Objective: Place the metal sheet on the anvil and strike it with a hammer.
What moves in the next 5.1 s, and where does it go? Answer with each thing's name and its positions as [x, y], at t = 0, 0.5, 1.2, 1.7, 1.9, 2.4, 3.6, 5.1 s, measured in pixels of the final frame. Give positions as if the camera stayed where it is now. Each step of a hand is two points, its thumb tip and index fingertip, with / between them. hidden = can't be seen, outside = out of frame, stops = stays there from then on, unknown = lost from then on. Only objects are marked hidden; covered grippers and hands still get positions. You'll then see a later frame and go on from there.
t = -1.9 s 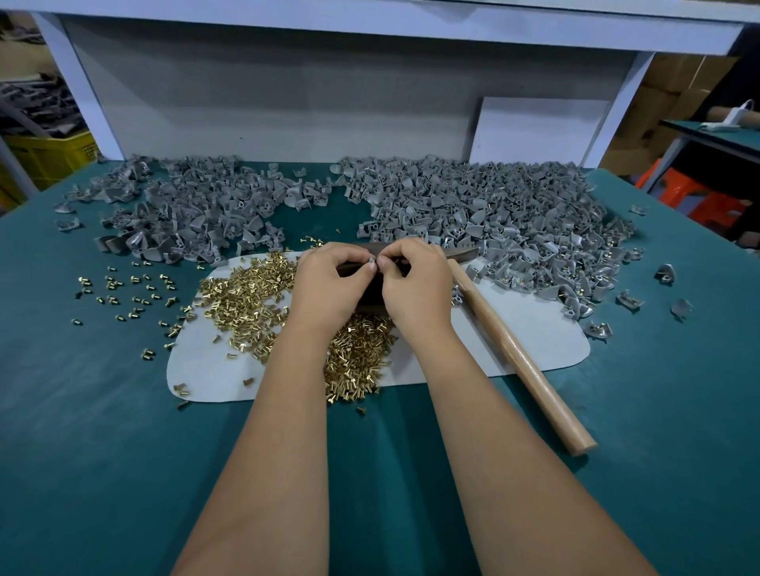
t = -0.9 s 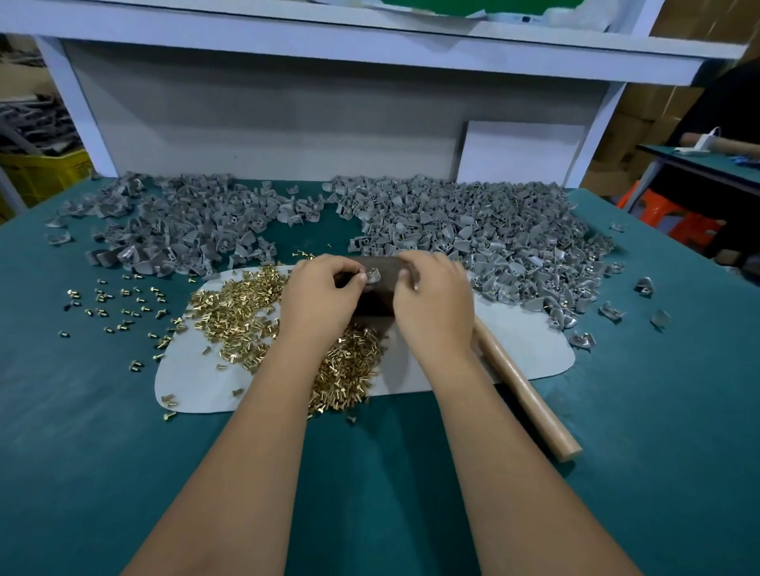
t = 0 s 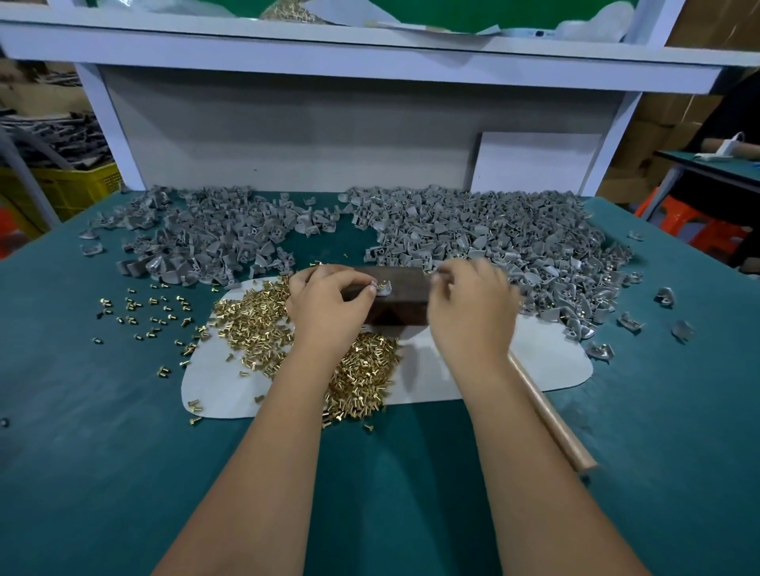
right hand: [438, 269]/[440, 266] [384, 278]/[378, 282] [383, 276]/[378, 283] [387, 280]/[378, 287] [379, 274]/[375, 284] [387, 276]/[380, 282] [400, 269]/[386, 275] [383, 278]/[376, 282]

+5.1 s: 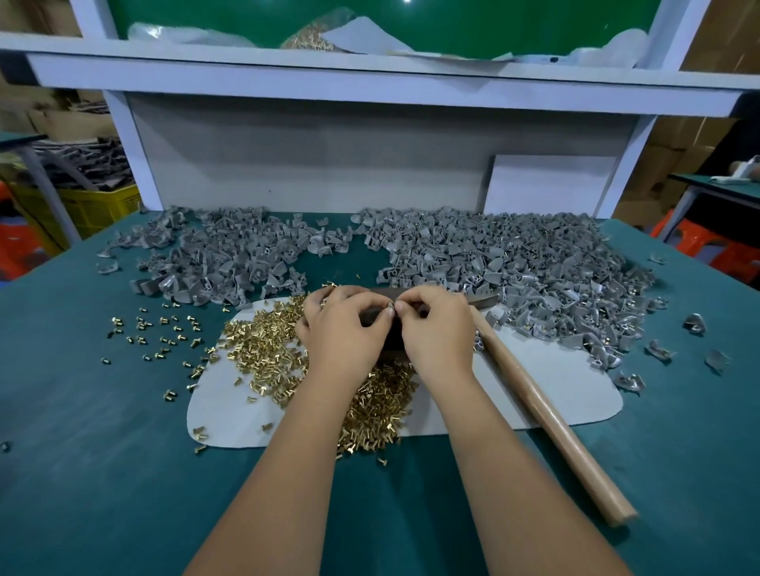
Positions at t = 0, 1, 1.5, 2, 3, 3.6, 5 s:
wooden-handled hammer: [537, 404] [549, 373] [528, 343] [528, 338] [528, 334] [518, 335] [533, 344]
right hand: [398, 300]/[391, 304] [506, 342]/[519, 322] [464, 288]/[456, 253] [461, 290]/[453, 254] [469, 285]/[461, 247] [456, 293]/[444, 258] [487, 297]/[482, 252]

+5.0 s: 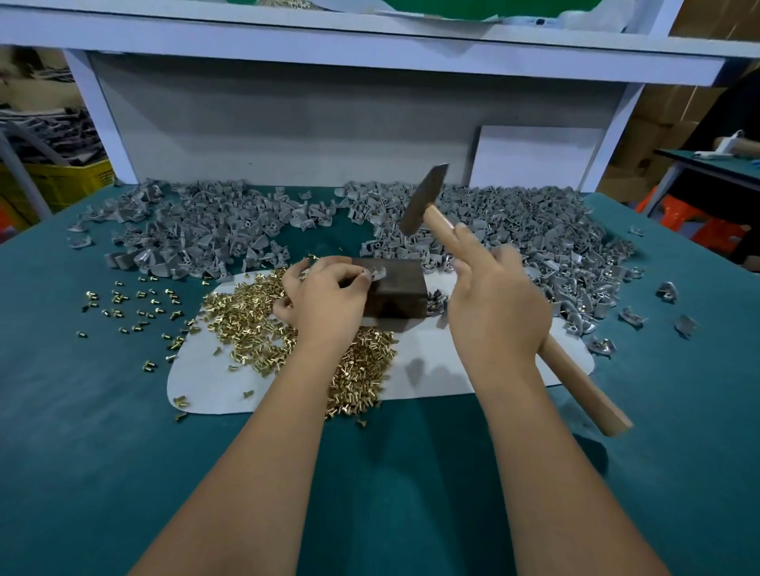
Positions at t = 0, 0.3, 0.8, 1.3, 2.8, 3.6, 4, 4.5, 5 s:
wooden-handled hammer: [508, 309] [529, 342] [524, 362] stops
left hand: [367, 267]/[372, 277] [366, 269]/[373, 276] [365, 270]/[369, 273] [366, 263]/[370, 269] [364, 264]/[368, 265] [315, 248]/[330, 234] [239, 259]/[251, 230] [239, 263]/[257, 252] [297, 256]/[292, 239]
right hand: [466, 266]/[462, 221] [493, 292]/[490, 286] [411, 266]/[405, 258] [375, 256]/[377, 263] [378, 266]/[376, 274] [353, 254]/[356, 218] [283, 319]/[295, 313] [285, 324]/[283, 326] [288, 333]/[295, 333]

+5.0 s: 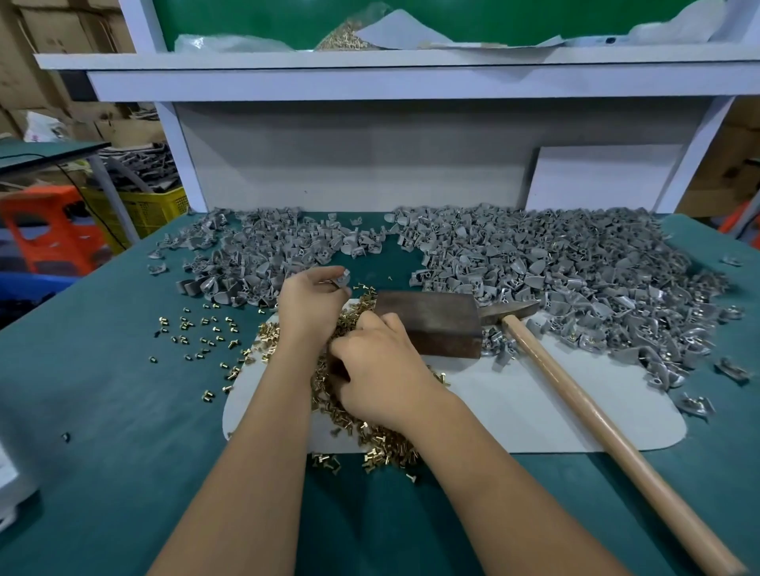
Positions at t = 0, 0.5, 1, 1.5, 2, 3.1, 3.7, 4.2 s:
small grey metal piece: [342, 279] [386, 281] [427, 295] [422, 296] [419, 306] stops
left hand: [347, 288]/[343, 271] [393, 292]/[384, 268] [423, 293]/[416, 285] [411, 303]/[418, 276] [412, 301]/[417, 297] stops
right hand: [337, 370]/[344, 371] [409, 306]/[409, 302] [436, 300]/[430, 289] [432, 299]/[425, 282] [426, 301]/[423, 277] [424, 305]/[413, 283] [424, 299]/[420, 304] [429, 303]/[422, 310]

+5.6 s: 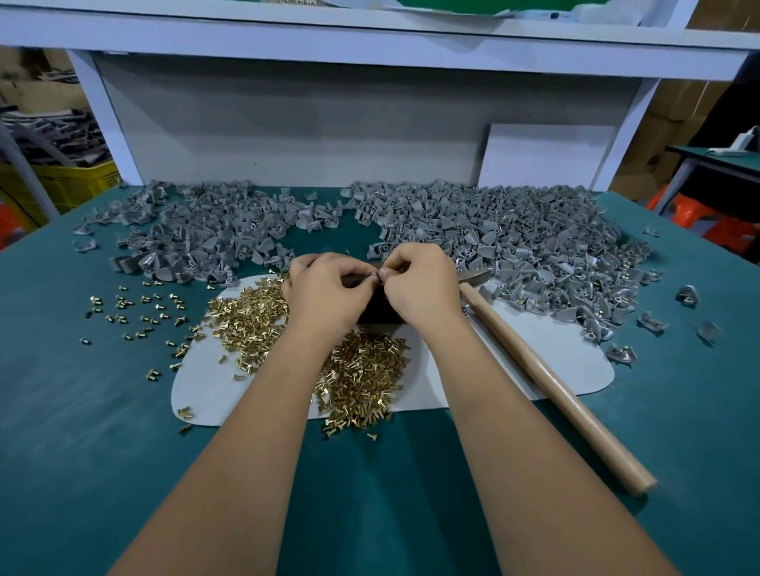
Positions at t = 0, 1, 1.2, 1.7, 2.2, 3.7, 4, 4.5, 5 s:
wooden-handled hammer: [541, 374] [541, 374] [541, 374] [541, 374] [541, 374] [546, 359] [536, 309] [528, 300] [485, 294]
small brass rivet: [379, 272] [389, 263] [391, 261] [381, 272] hidden hidden hidden hidden hidden
right hand: [385, 269]/[381, 276] [386, 264]/[379, 272] [400, 252]/[384, 261] [384, 272]/[381, 274] [388, 267]/[382, 276] [490, 315]/[506, 304] [484, 260]/[484, 236] [457, 265]/[436, 232] [425, 269]/[436, 273]

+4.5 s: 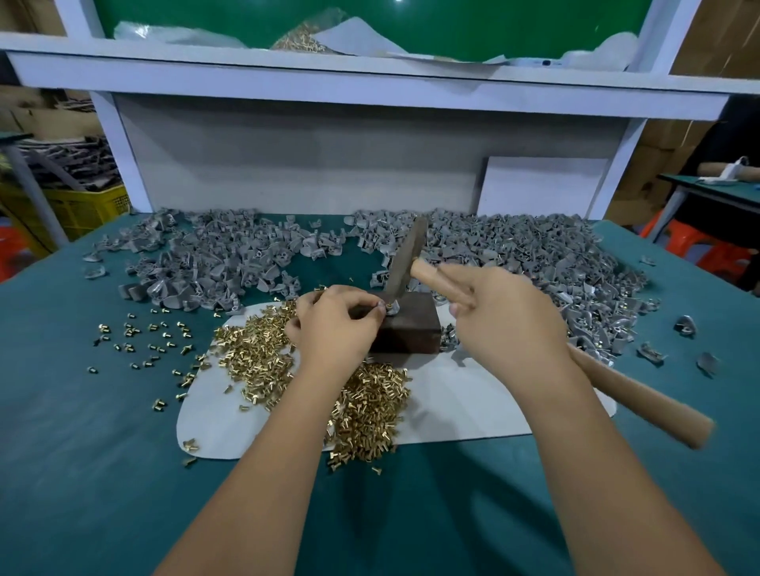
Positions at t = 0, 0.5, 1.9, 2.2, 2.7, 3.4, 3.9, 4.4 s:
wooden-handled hammer: [528, 335] [487, 327] [451, 323] [452, 320] [460, 327] [526, 361] [522, 360] [516, 365]
right hand: [459, 297]/[438, 265] [428, 300]/[438, 303] [394, 303]/[388, 289] [388, 300]/[388, 291] [399, 292]/[403, 283] [460, 297]/[453, 249] [449, 305]/[429, 260] [450, 313]/[429, 253]

